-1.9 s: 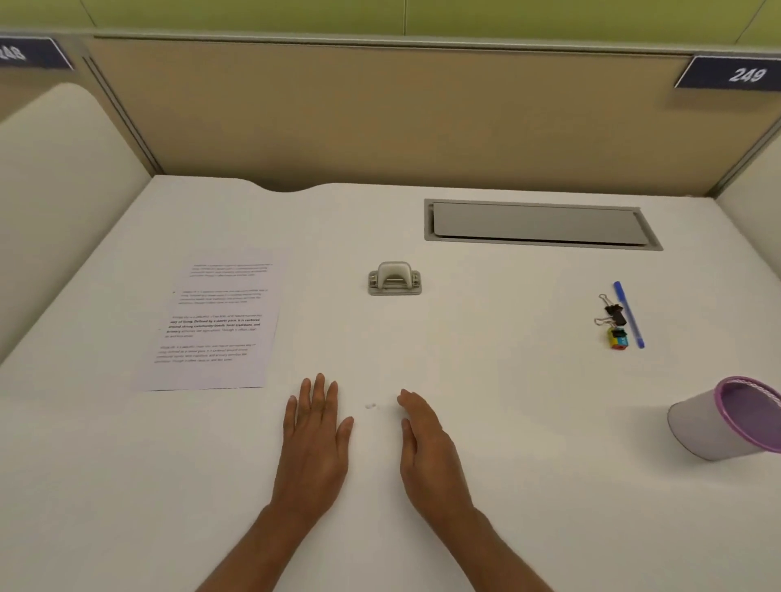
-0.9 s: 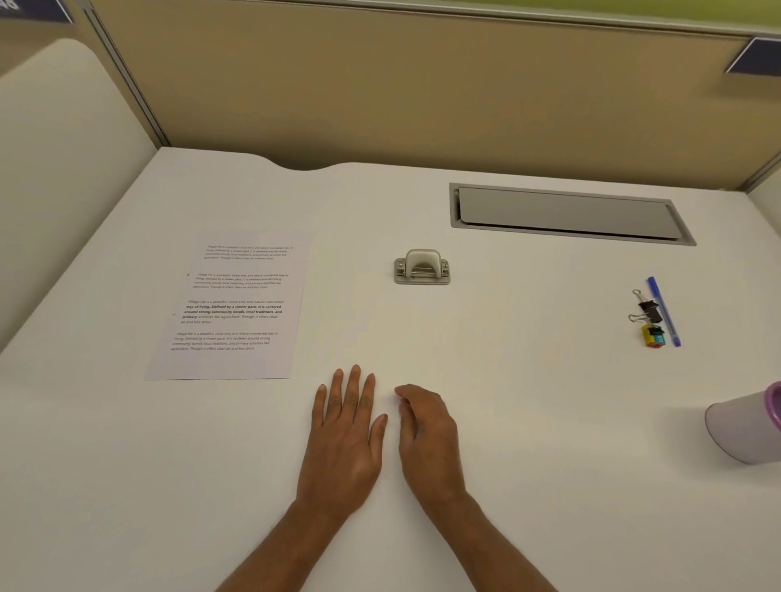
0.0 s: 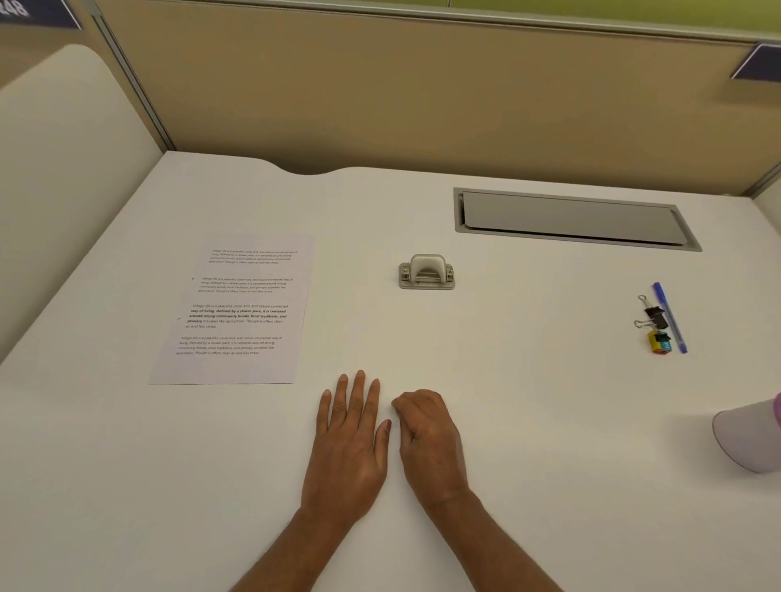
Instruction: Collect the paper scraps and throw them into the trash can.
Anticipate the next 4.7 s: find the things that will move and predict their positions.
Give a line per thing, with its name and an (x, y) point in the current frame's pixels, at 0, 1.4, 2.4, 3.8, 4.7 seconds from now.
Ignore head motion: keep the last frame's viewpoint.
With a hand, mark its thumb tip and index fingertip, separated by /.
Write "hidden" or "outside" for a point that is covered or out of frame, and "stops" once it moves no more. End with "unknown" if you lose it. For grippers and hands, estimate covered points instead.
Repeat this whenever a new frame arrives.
small white paper scraps: hidden hidden (464, 391) (468, 411) (482, 412)
left hand: (382, 424)/(371, 382) (381, 425)/(371, 382) (417, 405)/(413, 400) (406, 393)/(407, 398) (412, 406)/(413, 395)
right hand: (404, 420)/(395, 403) (412, 405)/(408, 396) (456, 395)/(458, 385) (475, 388)/(455, 380) (497, 382)/(470, 381)

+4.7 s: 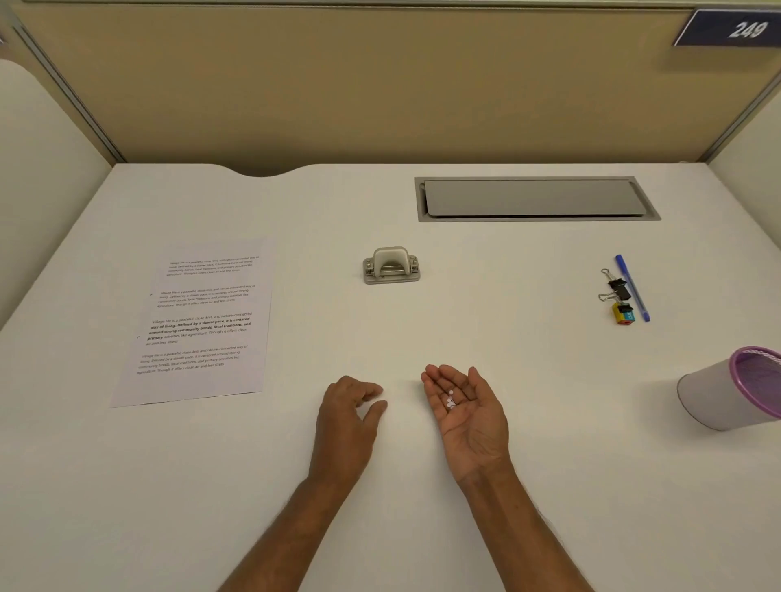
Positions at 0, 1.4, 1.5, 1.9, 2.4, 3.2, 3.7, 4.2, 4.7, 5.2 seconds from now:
small white paper scraps: (450, 400) (427, 416) (426, 412) (448, 409) (456, 413) (454, 414) (438, 422) (442, 416) stops
left hand: (382, 402)/(381, 391) (423, 407)/(436, 407) (416, 406)/(430, 402) (356, 407)/(363, 399) (386, 409)/(383, 403) (371, 405)/(381, 409) (431, 416)/(440, 414) (375, 430)/(372, 405) (380, 434)/(380, 408) (372, 411)/(372, 392)
right hand: (464, 369)/(437, 371) (441, 379)/(410, 381) (440, 378)/(410, 380) (463, 378)/(437, 377) (475, 382)/(447, 382) (471, 382)/(444, 383) (450, 387)/(420, 387) (459, 385)/(431, 386) stops

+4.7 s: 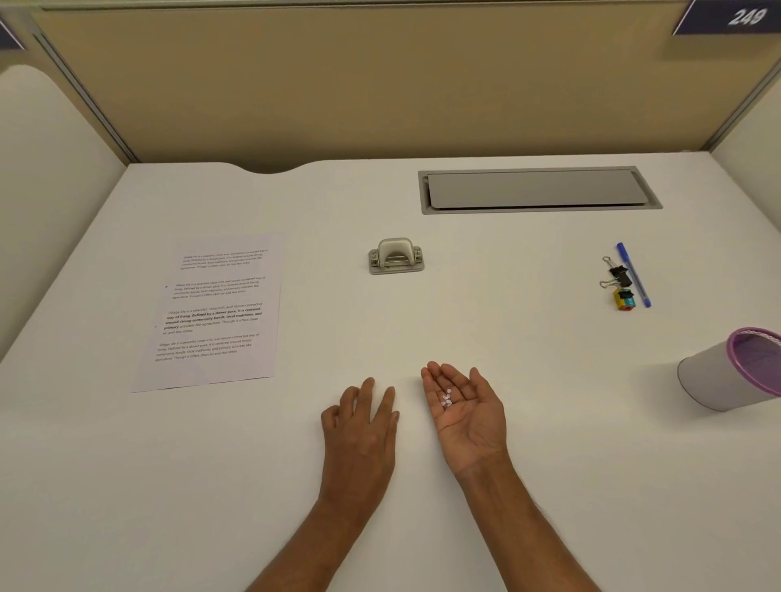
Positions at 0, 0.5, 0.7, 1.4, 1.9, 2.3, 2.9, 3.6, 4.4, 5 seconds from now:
small white paper scraps: (445, 398) (446, 398) (446, 399) (447, 399) (446, 400) hidden hidden (463, 402) (511, 419) (595, 404)
left hand: (387, 415)/(386, 391) (379, 394)/(378, 375) (392, 390)/(390, 379) (379, 392)/(394, 394) (378, 368)/(387, 372) (442, 398)/(449, 397) (442, 398)/(447, 392) (404, 406)/(390, 372) (439, 416)/(430, 373) (494, 386)/(473, 339)
right hand: (463, 369)/(436, 369) (463, 369)/(436, 369) (464, 368)/(437, 369) (462, 369)/(436, 369) (461, 370)/(434, 371) (459, 372)/(431, 370) (459, 371)/(432, 369) (468, 376)/(452, 372) (519, 390)/(498, 382) (583, 378)/(570, 362)

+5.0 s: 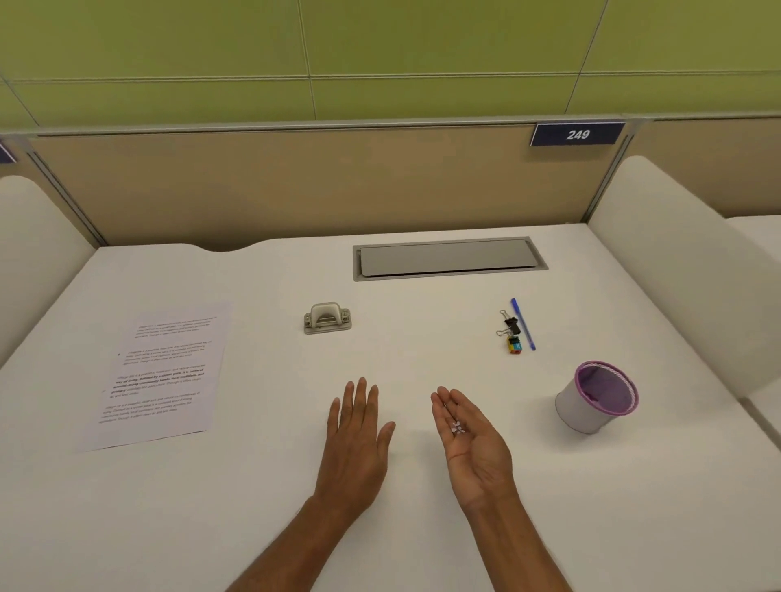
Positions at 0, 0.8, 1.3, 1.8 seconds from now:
small white paper scraps: (458, 428) (620, 382) (608, 386) (596, 390)
left hand: (388, 422)/(373, 383) (504, 374)/(487, 339) (496, 374)/(481, 339) (492, 374)/(477, 341)
right hand: (450, 408)/(444, 397) (615, 367)/(613, 351) (607, 377)/(598, 354) (632, 358)/(612, 340)

